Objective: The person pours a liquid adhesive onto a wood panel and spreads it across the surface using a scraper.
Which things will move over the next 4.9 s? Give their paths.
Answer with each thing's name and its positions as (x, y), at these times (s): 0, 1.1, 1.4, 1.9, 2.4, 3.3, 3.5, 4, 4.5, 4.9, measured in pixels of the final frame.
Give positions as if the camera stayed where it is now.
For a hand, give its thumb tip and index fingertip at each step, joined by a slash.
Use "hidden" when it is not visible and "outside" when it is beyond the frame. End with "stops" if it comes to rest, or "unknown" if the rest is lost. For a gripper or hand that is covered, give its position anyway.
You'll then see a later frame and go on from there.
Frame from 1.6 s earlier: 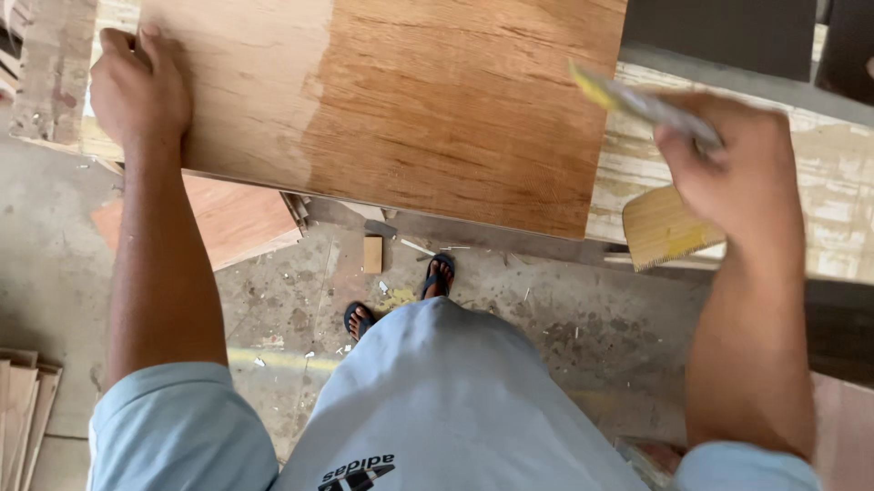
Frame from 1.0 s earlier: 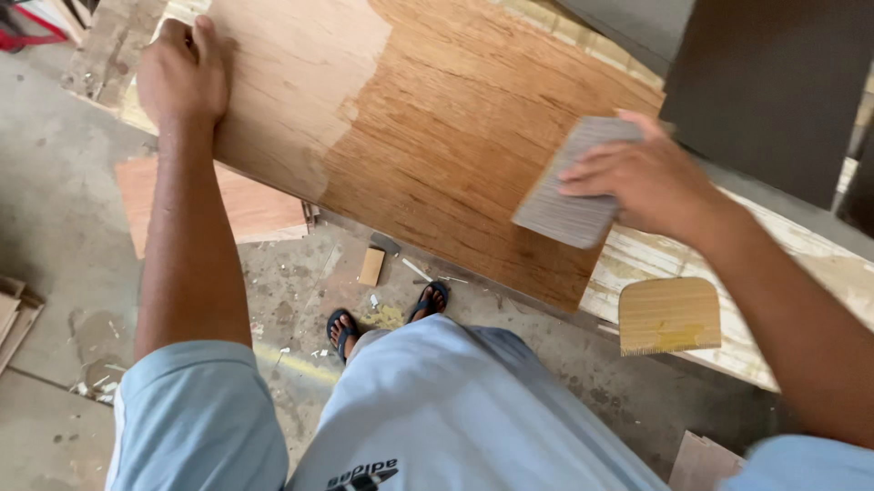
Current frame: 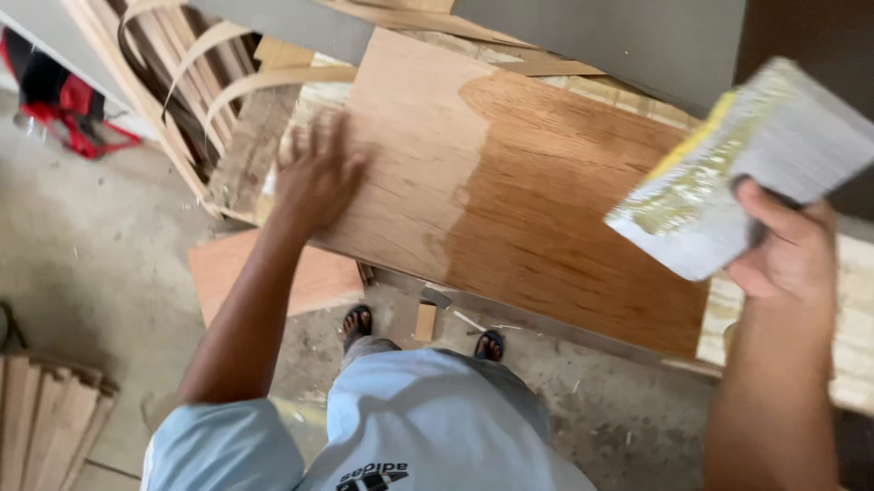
grey flat scraper: (737, 166) (469, 83) (479, 81) (470, 77) (409, 283) (499, 84) (451, 50) (405, 25) outside (401, 27)
left hand: (366, 162)/(341, 127) (335, 255)/(317, 192) (335, 255)/(316, 192) (337, 256)/(320, 194) (340, 257)/(324, 196) (332, 257)/(316, 193) stops
right hand: (744, 194)/(764, 157) (456, 118)/(454, 72) (477, 108)/(465, 70) (487, 110)/(473, 87) (427, 314)/(411, 290) (507, 98)/(513, 100) (472, 57)/(467, 46) (408, 7)/outside (406, 4)/(409, 14) (424, 55)/(419, 48)

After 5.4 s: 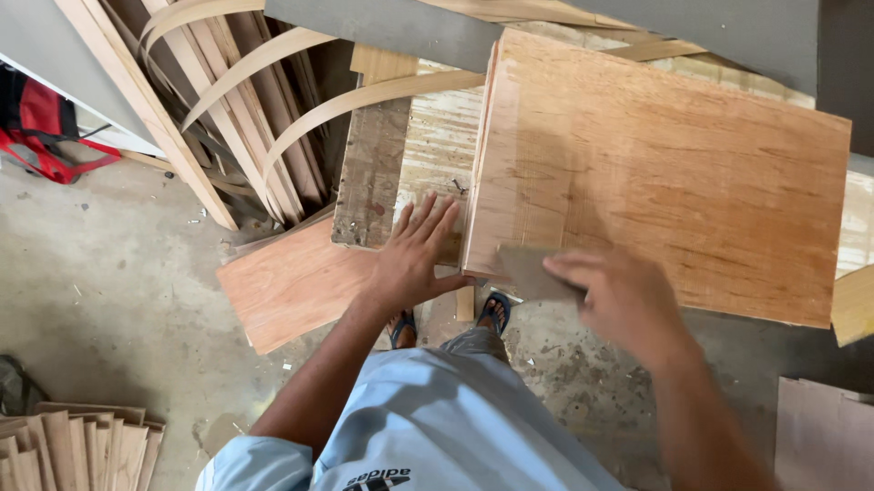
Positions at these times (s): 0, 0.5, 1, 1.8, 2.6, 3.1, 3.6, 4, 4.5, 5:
grey flat scraper: (544, 273) (570, 93) (523, 45) (468, 251) (568, 213) (515, 291) (646, 263) (541, 340) (661, 226) (473, 267)
left hand: (478, 291)/(460, 213) (475, 290)/(464, 217) (476, 290)/(466, 214) (408, 244)/(384, 182) (377, 207)/(351, 172) (376, 205)/(352, 171) (377, 207)/(354, 174) (377, 209)/(354, 172) (378, 209)/(354, 172) (372, 189)/(309, 149)
right hand: (591, 300)/(549, 281) (607, 126)/(573, 99) (550, 68)/(554, 71) (508, 280)/(510, 286) (593, 257)/(584, 245) (534, 316)/(531, 306) (683, 316)/(661, 270) (588, 365)/(558, 342) (669, 274)/(669, 260) (507, 294)/(520, 308)

